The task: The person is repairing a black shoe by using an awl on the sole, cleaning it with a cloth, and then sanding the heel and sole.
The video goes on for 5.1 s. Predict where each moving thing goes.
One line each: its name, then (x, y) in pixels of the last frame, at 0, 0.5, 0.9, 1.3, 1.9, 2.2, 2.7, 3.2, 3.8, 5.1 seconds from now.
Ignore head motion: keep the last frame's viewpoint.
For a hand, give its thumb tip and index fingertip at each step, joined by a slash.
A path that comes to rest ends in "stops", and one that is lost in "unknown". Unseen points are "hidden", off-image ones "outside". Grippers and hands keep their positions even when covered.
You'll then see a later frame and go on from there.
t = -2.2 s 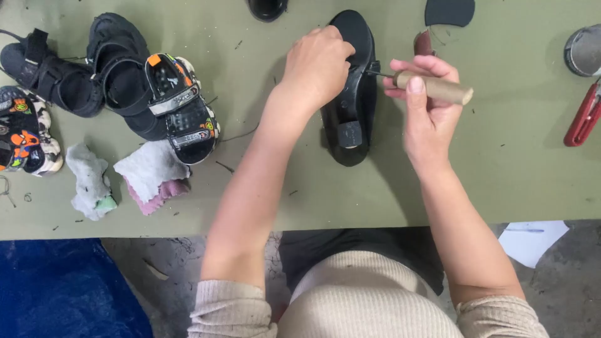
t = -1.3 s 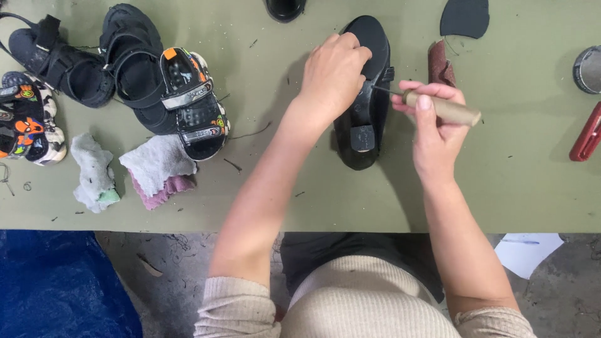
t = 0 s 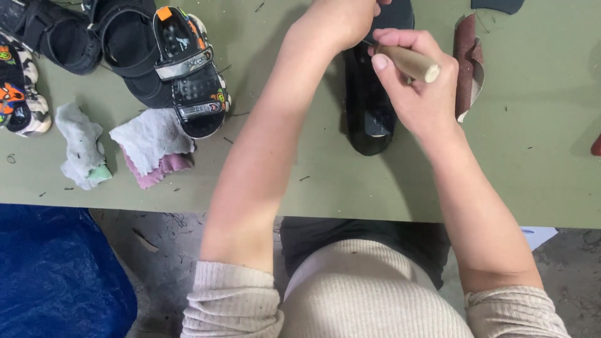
black heeled shoe: (372, 66) (381, 64) (386, 70) (388, 74) (391, 74) (391, 73) (389, 74) stops
wooden-handled awl: (400, 58) (438, 87) (496, 97) (476, 100) (459, 107) (462, 109) (507, 120) (480, 126) (505, 113) (457, 108)
left hand: (357, 11)/(385, 9) (351, 36)/(374, 14) (348, 115)/(354, 92) (385, 149)/(369, 103) (389, 149)/(369, 100) (392, 147)/(371, 99) (386, 149)/(361, 107) (385, 144)/(381, 122) (384, 146)/(383, 133) (385, 149)/(383, 133)
right hand: (379, 55)/(382, 42) (417, 84)/(419, 74) (493, 86)/(496, 73) (459, 97)/(465, 87) (440, 101)/(450, 90) (443, 102)/(452, 91) (498, 105)/(502, 103) (460, 127)/(527, 81) (499, 116)/(457, 99) (438, 109)/(464, 117)

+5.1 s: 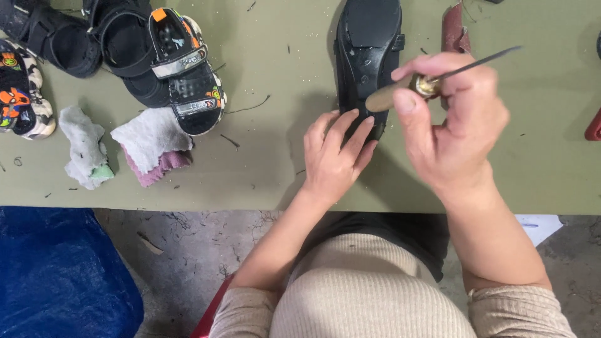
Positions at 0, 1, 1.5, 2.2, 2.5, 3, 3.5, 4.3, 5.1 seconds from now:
black heeled shoe: (368, 60) (374, 61) (381, 66) (377, 64) (378, 65) (376, 64) stops
wooden-handled awl: (428, 84) (473, 82) (437, 55) (426, 14) (433, 31) (437, 27) (431, 9) outside (464, 31)
left hand: (372, 137)/(369, 121) (389, 143)/(373, 116) (370, 57)/(371, 30) (389, 36)/(370, 23) (384, 21)/(374, 11) (360, 6)/(374, 1) (355, 1)/outside (357, 7)/outside (394, 22)/(384, 0)
right hand: (410, 86)/(436, 93) (474, 78)/(485, 44) (437, 68)/(431, 40) (433, 15)/outside (439, 37)/(426, 17) (439, 34)/(425, 12) (442, 13)/outside (420, 3)/outside (475, 42)/(458, 18)

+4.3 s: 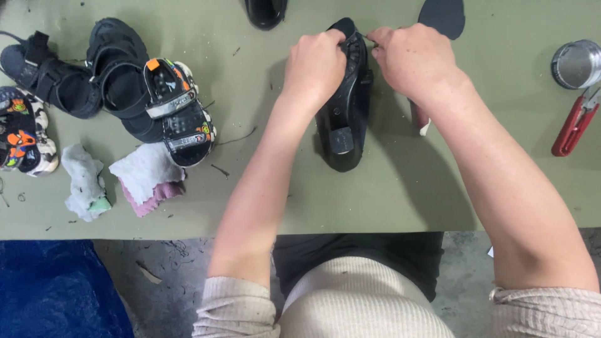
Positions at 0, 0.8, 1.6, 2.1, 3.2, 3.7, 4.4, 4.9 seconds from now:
wooden-handled awl: (377, 43) (415, 72) (337, 43) (391, 31) (349, 56) (365, 66) (388, 80) (384, 102)
left hand: (324, 53)/(343, 39) (357, 65)/(348, 46) (304, 114)/(329, 72) (302, 109)/(327, 75) (313, 117)/(336, 71) (321, 110)/(333, 77) (325, 72)/(332, 59) (328, 83)/(336, 64)
right hand: (380, 47)/(375, 35) (424, 81)/(409, 60) (335, 45)/(340, 42) (396, 31)/(392, 28) (354, 44)/(363, 44) unknown

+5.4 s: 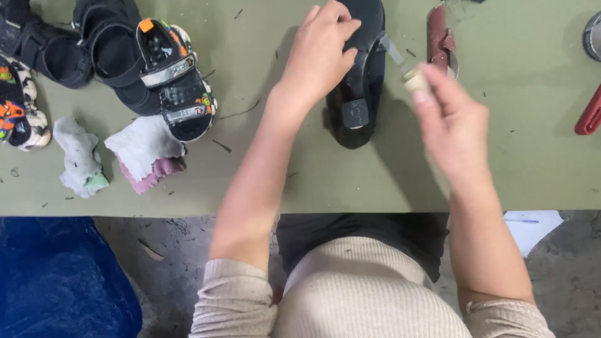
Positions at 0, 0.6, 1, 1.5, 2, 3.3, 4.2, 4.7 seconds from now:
wooden-handled awl: (414, 81) (435, 100) (407, 102) (367, 104) (406, 98) (439, 110) (412, 96) (412, 96)
left hand: (346, 47)/(355, 22) (352, 144)/(329, 100) (363, 136)/(340, 99) (365, 137)/(342, 102) (366, 136)/(343, 101) (371, 130)/(363, 98) (362, 135)/(365, 117) (362, 137)/(364, 118)
right hand: (419, 94)/(421, 69) (414, 97)/(398, 106) (369, 103)/(397, 79) (357, 107)/(362, 96) (383, 105)/(390, 89) (441, 125)/(449, 105) (413, 107)/(417, 93) (417, 107)/(419, 94)

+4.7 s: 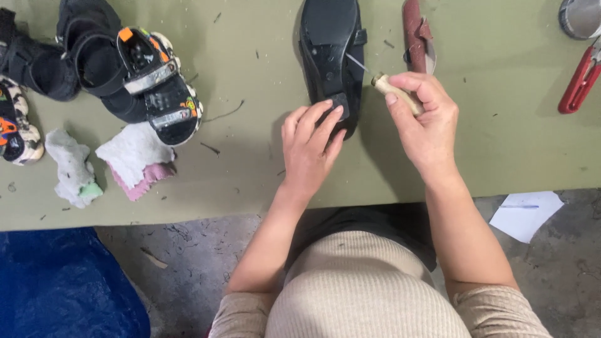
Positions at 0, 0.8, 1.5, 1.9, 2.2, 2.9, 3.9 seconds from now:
wooden-handled awl: (385, 85) (393, 86) (373, 101) (386, 80) (385, 98) (423, 97) (343, 59)
left hand: (343, 130)/(341, 111) (343, 133)/(340, 112) (344, 133)/(340, 111) (343, 134)/(340, 112) (343, 135)/(341, 112) (333, 129)/(328, 110) (337, 131)/(333, 115)
right hand: (390, 96)/(391, 83) (400, 95)/(401, 82) (382, 109)/(382, 97) (392, 88)/(392, 76) (392, 108)/(390, 96) (430, 119)/(432, 104) (340, 60)/(353, 49)

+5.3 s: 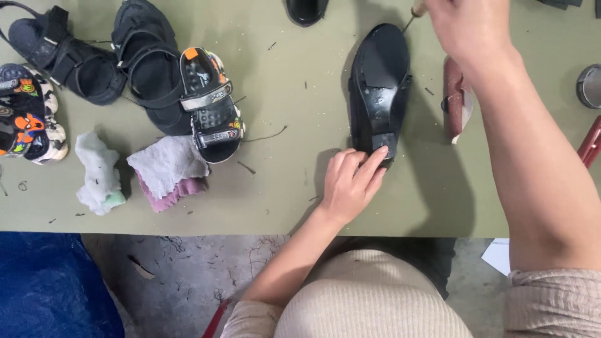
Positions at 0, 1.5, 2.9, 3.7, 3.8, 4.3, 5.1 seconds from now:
wooden-handled awl: hidden (487, 53) (468, 60) (483, 72) (476, 75) (461, 113) (466, 61)
left hand: (379, 164)/(383, 150) (394, 80)/(379, 61) (379, 69)/(366, 46) (381, 77)/(370, 48) (375, 72)/(369, 48) (358, 70)/(369, 47) (364, 72)/(371, 49)

